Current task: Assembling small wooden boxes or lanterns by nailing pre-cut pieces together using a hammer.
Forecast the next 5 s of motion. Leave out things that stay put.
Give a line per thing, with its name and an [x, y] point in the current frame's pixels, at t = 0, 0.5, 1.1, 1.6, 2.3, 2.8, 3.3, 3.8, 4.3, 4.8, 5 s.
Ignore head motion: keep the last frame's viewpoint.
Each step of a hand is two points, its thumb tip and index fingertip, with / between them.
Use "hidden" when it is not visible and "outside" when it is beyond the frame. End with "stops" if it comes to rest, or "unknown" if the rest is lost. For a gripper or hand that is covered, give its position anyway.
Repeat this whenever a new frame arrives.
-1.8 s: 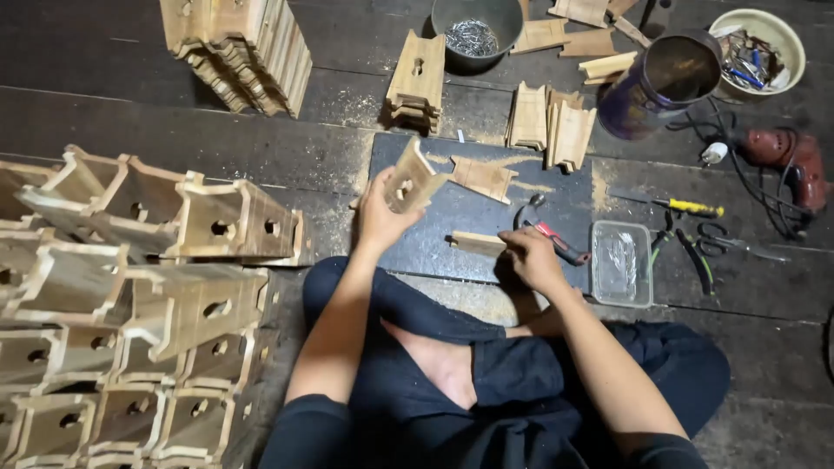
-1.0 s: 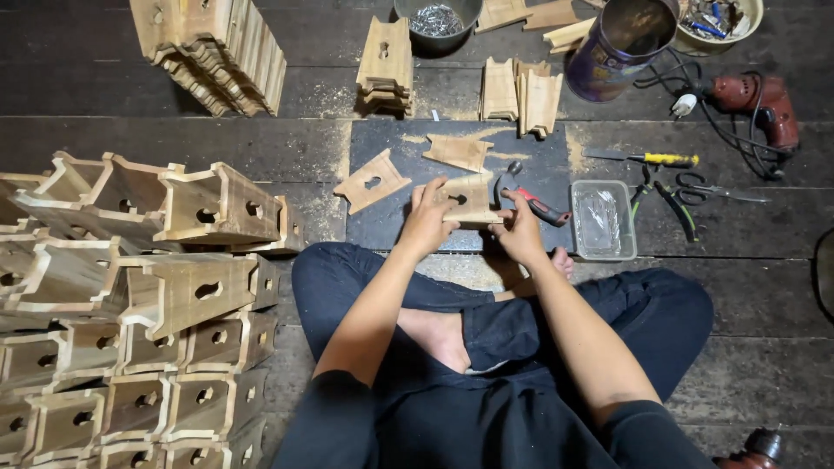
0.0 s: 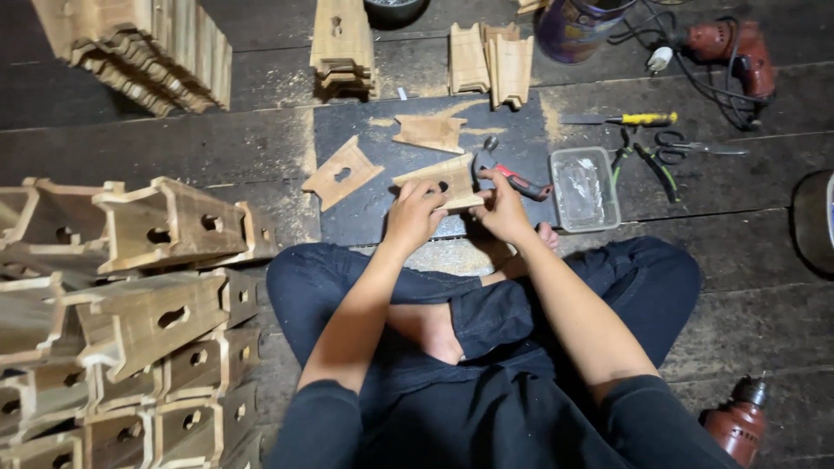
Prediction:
right hand: [472, 210]/[477, 175] [586, 183]/[591, 177] [577, 188]/[581, 182] [573, 172]/[569, 166] [485, 184]/[480, 175] [474, 194]/[473, 190] [476, 198]/[461, 194] [478, 202]/[465, 183] [471, 202]/[465, 199] [474, 202]/[463, 195] [483, 207]/[474, 186]

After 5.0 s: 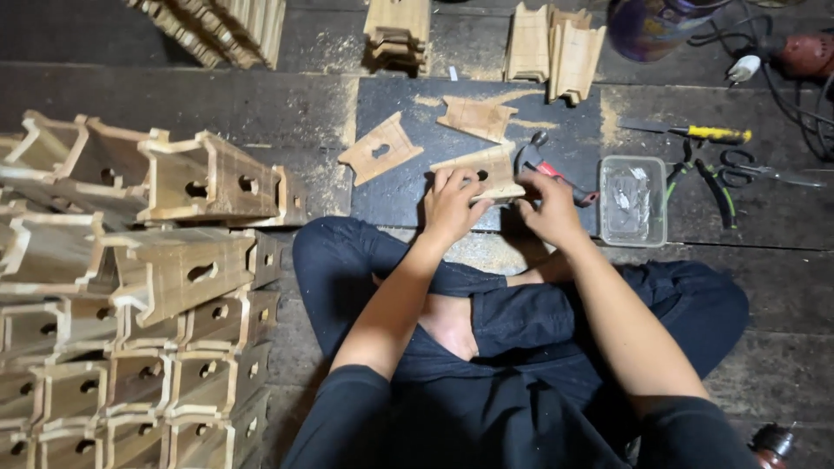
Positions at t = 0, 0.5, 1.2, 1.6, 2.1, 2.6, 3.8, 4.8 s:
claw hammer with red and black handle: [551, 171] [551, 171] [551, 171] [544, 169] [569, 169] [540, 204] [521, 211] [556, 182]
left hand: [488, 201]/[482, 192] [487, 202]/[482, 193] [487, 201]/[482, 192] [487, 202]/[482, 192] [485, 203]/[480, 194] [480, 206]/[475, 201] [480, 202]/[481, 195] [470, 189]/[474, 175]
right hand: [521, 204]/[515, 180] [521, 197]/[520, 191] [520, 200]/[520, 194] [537, 191]/[543, 163] [558, 193]/[576, 150] [534, 231]/[542, 207] [521, 235]/[525, 216] [552, 206]/[559, 179]

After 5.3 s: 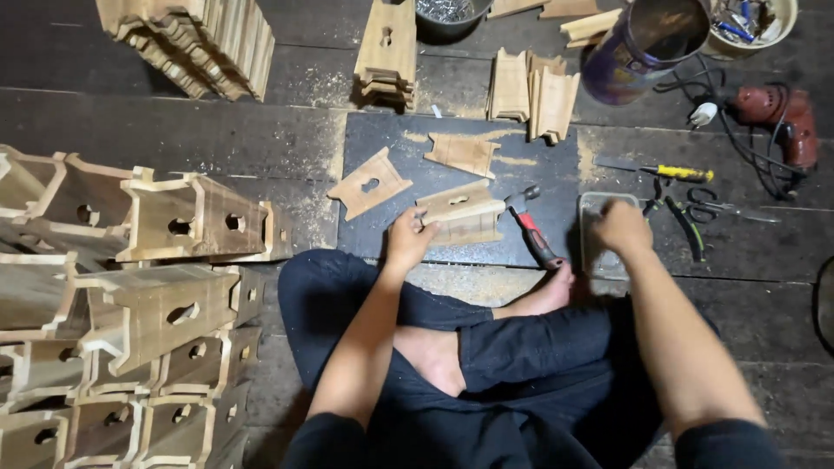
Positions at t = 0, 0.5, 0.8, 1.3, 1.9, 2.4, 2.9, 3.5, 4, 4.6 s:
wooden panel with keyhole cutout: [459, 202] [472, 204] stops
plain wooden side panel: [465, 231] [478, 230] [482, 231] hidden hidden hidden hidden hidden hidden hidden
claw hammer with red and black handle: [529, 228] [529, 228] [529, 228] [529, 228] [529, 228] [529, 228] [529, 228] [531, 229] [555, 215] [475, 248]
left hand: [439, 223]/[426, 209] [448, 235]/[436, 225] [450, 241]/[437, 229] [452, 242]/[442, 231] [446, 243]/[441, 233] [441, 243]/[441, 235] [442, 241]/[441, 235] stops
right hand: [590, 221]/[600, 217] [587, 244]/[594, 231] [598, 201]/[598, 196] [474, 233]/[457, 222] [465, 236]/[455, 222] [459, 235]/[453, 231] [460, 234]/[456, 230] [522, 259]/[535, 227] [553, 240]/[558, 210] [483, 266]/[481, 248]

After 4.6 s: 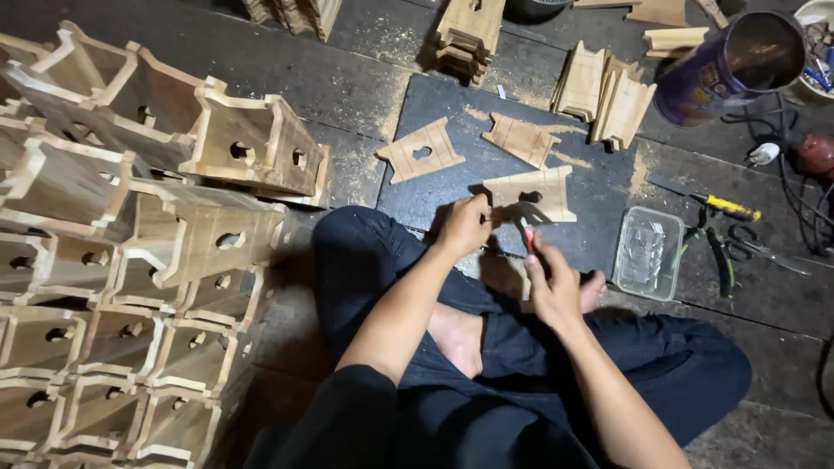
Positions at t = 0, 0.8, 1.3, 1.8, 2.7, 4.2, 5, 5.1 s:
wooden panel with keyhole cutout: [529, 195] [528, 196] [527, 192] [528, 195] [516, 185] [522, 194] stops
claw hammer with red and black handle: [529, 238] [543, 238] [525, 240] [528, 247] [591, 250] [584, 223] stops
left hand: [489, 222]/[487, 217] [487, 229]/[486, 218] [489, 217]/[487, 214] [487, 221]/[487, 217] [487, 208]/[478, 206] stops
right hand: [532, 258]/[532, 239] [546, 261]/[550, 242] [528, 260]/[528, 239] [531, 259]/[527, 242] [580, 269]/[591, 248] [622, 247]/[633, 250] [546, 214]/[532, 209] [539, 217]/[525, 211]

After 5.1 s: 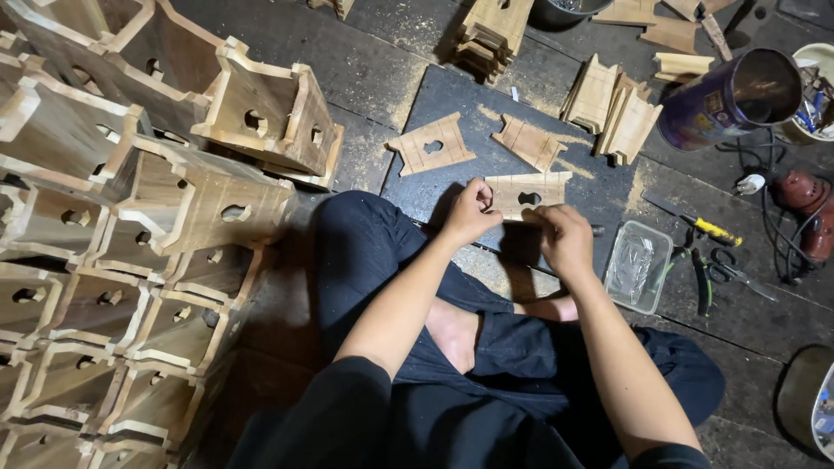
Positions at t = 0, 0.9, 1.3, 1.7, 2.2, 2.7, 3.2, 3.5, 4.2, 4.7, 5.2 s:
left hand: [497, 215]/[489, 200] [498, 216]/[489, 201] [499, 214]/[491, 200] [499, 214]/[491, 200] [500, 213]/[493, 199] [501, 214]/[493, 200] [501, 216]/[494, 200] [501, 216]/[493, 202] [503, 218]/[497, 202] [508, 213]/[501, 194] [513, 214]/[508, 195]
right hand: [543, 221]/[531, 214] [537, 222]/[534, 207] [529, 224]/[520, 221] [539, 222]/[535, 210] [539, 222]/[534, 215] [554, 225]/[552, 220] [549, 227]/[550, 227] [539, 226]/[542, 227] [574, 223]/[575, 218] [546, 220]/[563, 204] [549, 221]/[560, 213]

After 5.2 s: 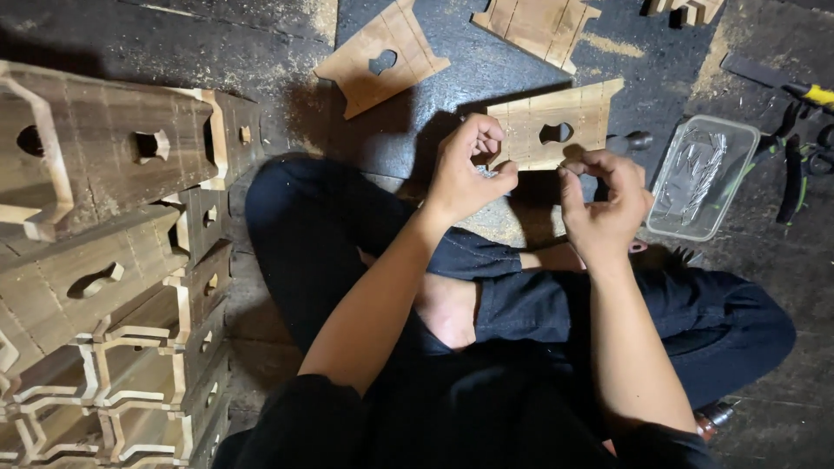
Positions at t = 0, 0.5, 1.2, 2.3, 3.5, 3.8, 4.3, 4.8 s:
left hand: [511, 166]/[500, 140] [511, 166]/[503, 141] [507, 164]/[500, 141] [515, 153]/[499, 129] [501, 151]/[506, 134] [503, 151]/[506, 135] stops
right hand: [565, 169]/[581, 160] [574, 166]/[590, 161] [571, 170]/[586, 164] [563, 174]/[572, 162] [575, 157]/[580, 162] [557, 159]/[559, 164] [558, 156]/[557, 163] [556, 157]/[553, 160]

